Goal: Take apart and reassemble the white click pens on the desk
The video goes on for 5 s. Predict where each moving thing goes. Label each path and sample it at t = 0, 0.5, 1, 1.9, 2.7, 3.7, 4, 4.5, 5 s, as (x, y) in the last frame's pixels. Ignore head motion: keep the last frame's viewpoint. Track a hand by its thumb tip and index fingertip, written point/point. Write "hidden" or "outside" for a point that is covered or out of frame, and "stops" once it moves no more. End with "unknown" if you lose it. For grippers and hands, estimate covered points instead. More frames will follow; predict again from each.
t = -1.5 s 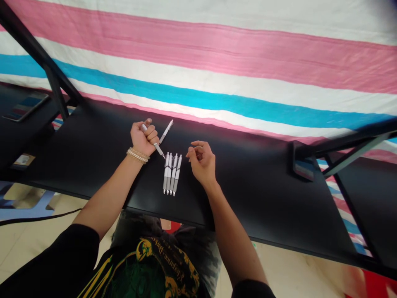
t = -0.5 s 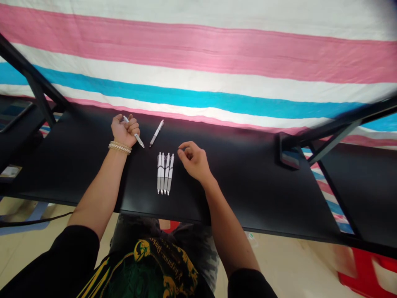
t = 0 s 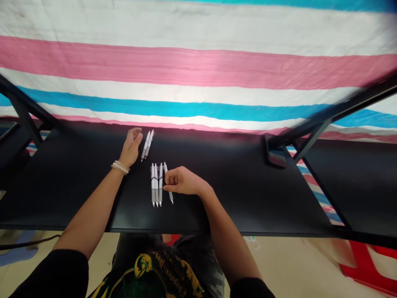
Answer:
white click pen: (169, 183) (168, 163) (164, 150) (163, 148) (147, 141) (165, 150) (163, 150) (162, 150) (147, 153)
left hand: (142, 134)/(141, 130) (160, 146)/(160, 139) (155, 141)/(158, 142) (153, 140)/(156, 141) (141, 136)/(144, 135) (151, 139)/(153, 141) (151, 138)/(153, 141) (151, 139)/(154, 141) (139, 133)/(144, 137)
right hand: (167, 188)/(170, 187) (170, 168)/(171, 164) (175, 153)/(172, 158) (175, 152)/(175, 147) (181, 153)/(173, 147) (175, 155)/(183, 141) (174, 154)/(179, 143) (176, 155)/(177, 148) (171, 158)/(173, 148)

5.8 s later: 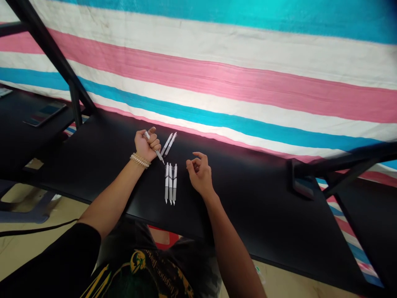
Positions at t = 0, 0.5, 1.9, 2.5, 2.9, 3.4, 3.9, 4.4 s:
white click pen: (155, 148) (161, 143) (168, 137) stops
white click pen: (175, 184) (177, 183) (184, 150) (186, 151) (185, 152) (186, 151) (185, 150) (183, 148)
left hand: (145, 127)/(153, 129) (156, 125)/(163, 127) (179, 141)/(179, 142) (181, 141)/(181, 143) (181, 142)/(180, 144) (180, 141)/(180, 143) (180, 141)/(180, 143) (177, 138)/(176, 140)
right hand: (188, 162)/(192, 153) (175, 187)/(175, 187) (194, 159)/(192, 153) (196, 158)/(191, 154) (197, 164)/(189, 155) (196, 155)/(194, 152) (197, 156)/(193, 153) (200, 159)/(192, 152)

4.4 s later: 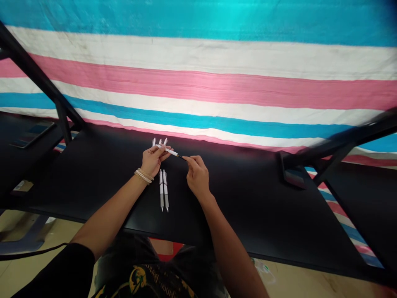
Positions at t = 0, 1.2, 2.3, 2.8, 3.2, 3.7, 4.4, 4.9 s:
white click pen: (173, 153) (176, 156) (170, 158) (148, 156) (144, 155) (143, 150) (151, 150) (151, 149)
white click pen: (166, 190) (166, 190) (166, 190) (166, 190) (166, 190) (168, 192) (172, 176) (173, 175)
left hand: (166, 145)/(166, 146) (168, 146)/(169, 147) (161, 140)/(161, 144) (136, 136)/(142, 143) (130, 137)/(137, 142) (125, 132)/(137, 139) (151, 141)/(149, 136) (151, 141)/(152, 135)
right hand: (191, 162)/(182, 157) (185, 163)/(185, 158) (179, 166)/(187, 154) (182, 164)/(185, 157) (181, 166)/(183, 159) (166, 199)/(167, 200) (175, 183)/(172, 182) (175, 183)/(172, 181)

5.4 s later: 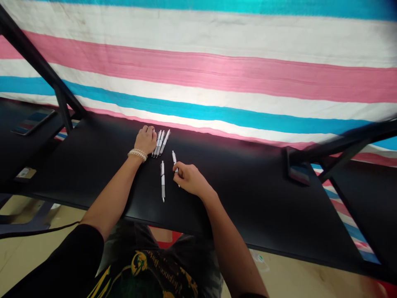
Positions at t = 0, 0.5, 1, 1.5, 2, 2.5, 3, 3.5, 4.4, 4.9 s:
white click pen: (176, 168) (172, 157) (181, 149) (181, 147) (181, 147) (181, 147) (176, 143) (182, 150) (180, 150) (157, 156)
left hand: (154, 132)/(154, 129) (167, 135)/(172, 137) (175, 140)/(178, 141) (172, 137)/(174, 140) (173, 138)/(174, 140) (173, 138)/(174, 140) (167, 135)/(169, 137) (174, 139)/(175, 142) (174, 138)/(175, 142) (148, 126)/(154, 136)
right hand: (177, 174)/(174, 173) (176, 164)/(174, 159) (189, 154)/(187, 151) (191, 153)/(194, 144) (194, 151)/(194, 147) (188, 155)/(196, 140) (197, 153)/(191, 147) (193, 155)/(196, 142) (191, 156)/(191, 149) (185, 158)/(188, 149)

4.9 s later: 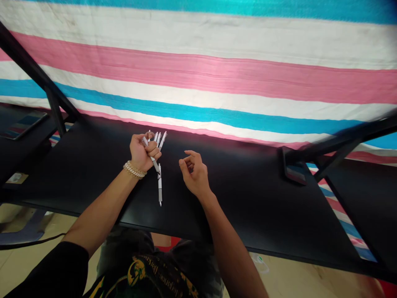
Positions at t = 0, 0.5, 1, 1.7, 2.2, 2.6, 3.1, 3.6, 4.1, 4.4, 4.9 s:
white click pen: (153, 159) (142, 149) (131, 141) (146, 140) stops
white click pen: (160, 185) (160, 185) (160, 184) (173, 157) (179, 154) (178, 152) (178, 153) (172, 147) (178, 154) stops
left hand: (144, 128)/(150, 139) (129, 125)/(138, 133) (117, 118)/(128, 128) (170, 142)/(174, 146) (173, 147)/(175, 148) (172, 143)/(176, 146) (171, 143)/(174, 146) (166, 139)/(169, 142) (172, 144)/(175, 147) stops
right hand: (182, 160)/(185, 152) (178, 165)/(180, 155) (161, 196)/(161, 195) (177, 167)/(177, 163) (189, 154)/(185, 159) (188, 155)/(187, 151) (188, 156)/(187, 152) (193, 156)/(185, 151) (186, 160)/(183, 150) (188, 157)/(193, 147) (187, 158)/(188, 151)

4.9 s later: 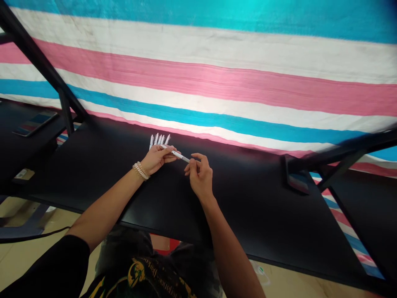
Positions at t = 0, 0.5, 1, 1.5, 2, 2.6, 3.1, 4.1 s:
white click pen: (167, 140) (167, 140) (167, 140) (167, 140) (167, 140) (167, 140) (185, 169) (223, 209)
white click pen: (179, 156) (165, 158) (147, 151) (131, 142) (140, 145) (149, 148) hidden hidden
left hand: (174, 146)/(176, 149) (158, 134)/(163, 148) (134, 128)/(136, 140) (123, 119)/(133, 130) unknown
right hand: (189, 160)/(191, 154) (176, 167)/(179, 160) (183, 163)/(185, 158) (182, 165)/(183, 160) (179, 170)/(177, 168) (178, 172)/(176, 171) (192, 174)/(189, 173) (286, 171)/(312, 169)

